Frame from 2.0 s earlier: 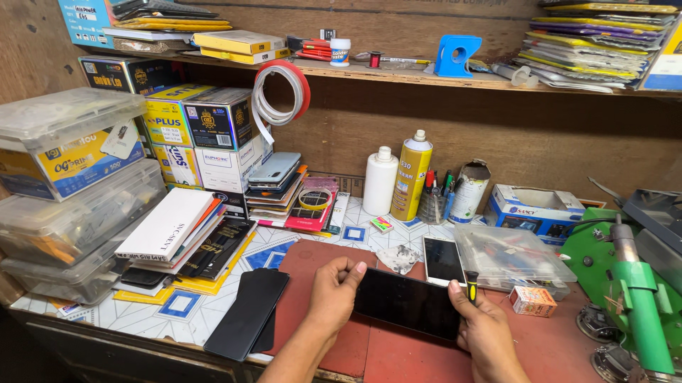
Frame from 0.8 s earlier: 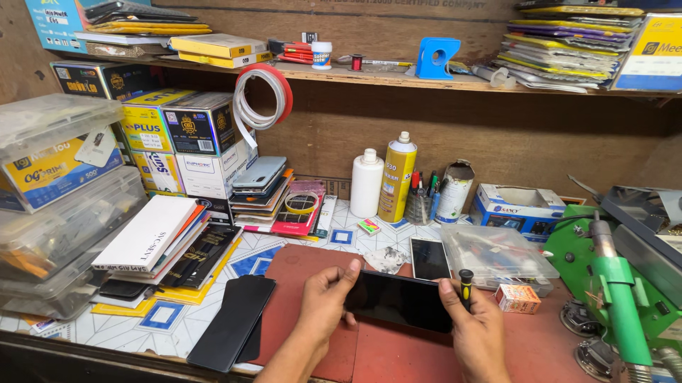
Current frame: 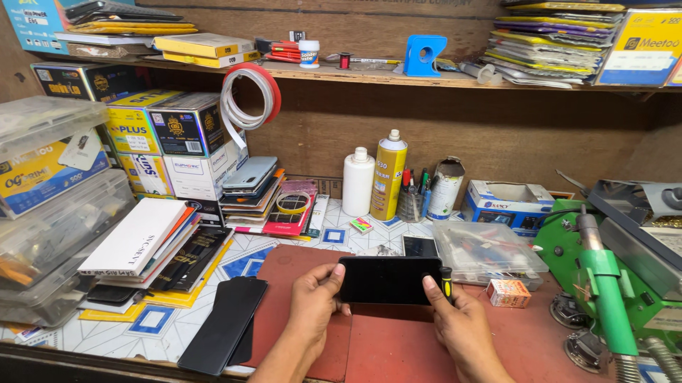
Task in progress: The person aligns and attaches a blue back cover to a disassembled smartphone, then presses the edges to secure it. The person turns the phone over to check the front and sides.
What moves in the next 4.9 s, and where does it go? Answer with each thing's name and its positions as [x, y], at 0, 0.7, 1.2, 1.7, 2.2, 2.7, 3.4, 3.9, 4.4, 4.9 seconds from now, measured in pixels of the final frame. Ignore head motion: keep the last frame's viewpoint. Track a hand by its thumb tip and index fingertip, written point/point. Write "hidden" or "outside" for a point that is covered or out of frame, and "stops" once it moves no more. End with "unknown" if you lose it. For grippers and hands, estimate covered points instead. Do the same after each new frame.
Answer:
black smartphone: [390, 281] [392, 276] [392, 274] [391, 279] [385, 293] [401, 287] [399, 286] [403, 291] [386, 291] [392, 272]
black and yellow screwdriver: [448, 285] [451, 283] [450, 282] [447, 280] [445, 282] [470, 282] [469, 282] [459, 289] [391, 313] [457, 281]
left hand: [342, 265]/[353, 270] [344, 267]/[353, 284] [346, 272]/[356, 278] [361, 287]/[349, 256] [344, 258]/[346, 280] [354, 278]/[366, 272] [354, 275]/[356, 269] [375, 294]/[374, 289] [370, 267]/[372, 247] [338, 261]/[344, 255]
right hand: [429, 281]/[435, 304] [429, 280]/[431, 295] [428, 280]/[427, 292] [416, 286]/[421, 277] [415, 287]/[421, 266] [439, 279]/[442, 264] [430, 277]/[441, 259] [421, 275]/[425, 286] [378, 323]/[384, 307] [419, 285]/[430, 274]

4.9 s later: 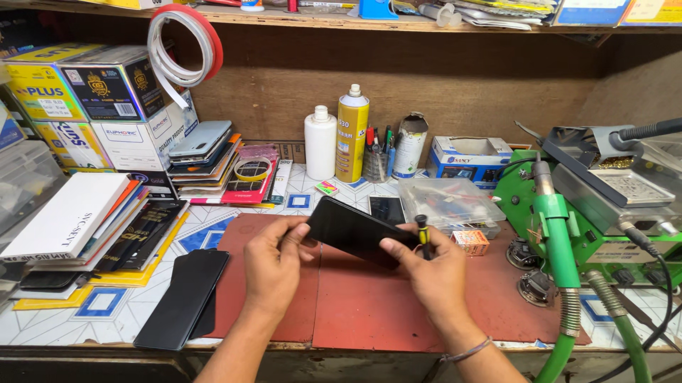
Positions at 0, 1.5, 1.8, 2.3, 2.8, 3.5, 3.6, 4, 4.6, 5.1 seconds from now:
black smartphone: [360, 233] [376, 252] [366, 255] [365, 247] [365, 251] [363, 254] [361, 257] [352, 248] [342, 244] [362, 232]
black and yellow screwdriver: [423, 236] [428, 244] [401, 256] [431, 243] [429, 244] [410, 258] [414, 258] [404, 257] [378, 266] [435, 231]
left hand: [304, 227]/[311, 220] [346, 253]/[349, 253] [334, 224]/[334, 202] [307, 241]/[308, 234] [308, 244]/[319, 238] [352, 252]/[371, 235] [347, 252]/[363, 236] [329, 229]/[331, 199] [293, 220]/[301, 210] [304, 231]/[305, 203]
right hand: [387, 243]/[397, 232] [387, 240]/[385, 242] [360, 262]/[358, 254] [383, 250]/[394, 239] [383, 246]/[394, 233] [369, 258]/[377, 228] [367, 255]/[384, 227] [367, 248]/[371, 239] [359, 281]/[368, 265] [405, 234]/[408, 222]

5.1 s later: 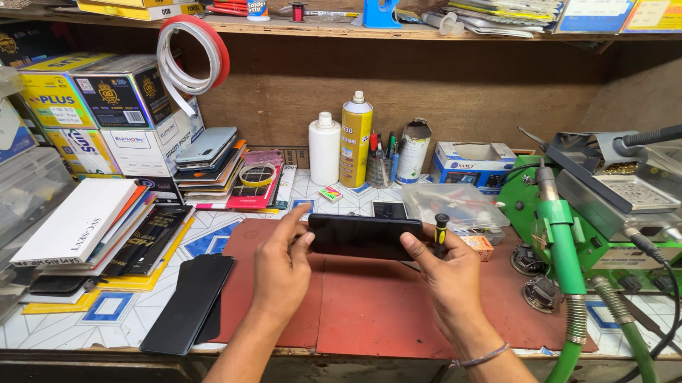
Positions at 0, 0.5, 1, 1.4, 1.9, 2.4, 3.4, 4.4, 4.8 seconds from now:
black smartphone: [365, 237] [374, 251] [374, 245] [363, 252] [355, 248] [339, 258] [335, 267] [342, 267] [342, 267]
black and yellow screwdriver: [439, 236] [452, 235] [448, 236] [398, 268] [397, 264] [416, 249] [389, 312] [371, 320] [392, 315]
left hand: [308, 236]/[309, 208] [315, 261]/[328, 253] [341, 248]/[349, 235] [331, 255]/[347, 210] [319, 241]/[325, 207] [309, 265]/[299, 241] [321, 271]/[302, 253] [327, 269]/[308, 252] [328, 270]/[320, 249]
right hand: [408, 240]/[412, 228] [411, 239]/[418, 228] [408, 239]/[404, 221] [364, 274]/[366, 272] [368, 269]/[377, 258] [387, 244]/[393, 252] [380, 271]/[380, 306] [366, 281]/[357, 317] [373, 279]/[370, 315]

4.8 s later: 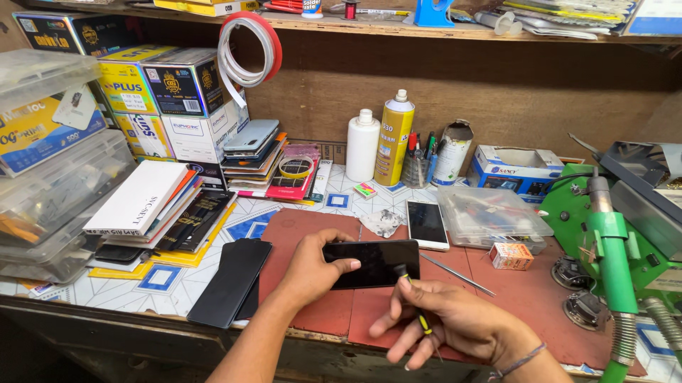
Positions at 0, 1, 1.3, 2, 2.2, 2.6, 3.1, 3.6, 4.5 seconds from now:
black smartphone: [371, 264] [362, 254] [360, 250] [386, 256] [389, 256] [389, 250] [372, 260] [380, 247] [376, 271]
black and yellow screwdriver: [420, 315] [402, 313] [435, 271] [471, 252] [470, 256] [460, 259] [452, 257] [471, 263] hidden
left hand: [357, 265]/[350, 244] [350, 248]/[345, 237] [345, 245]/[341, 234] [372, 257]/[370, 248] [380, 258]/[379, 249] [375, 242]/[369, 219] [346, 250]/[347, 214] [374, 256]/[368, 245] [385, 299]/[375, 241]
right hand: [403, 277]/[397, 313] [392, 283]/[390, 320] [428, 245]/[413, 261] [427, 252]/[433, 237] [416, 251]/[421, 236] [410, 258]/[412, 244] [408, 271]/[414, 253] [431, 245]/[436, 229] [385, 286]/[384, 261]

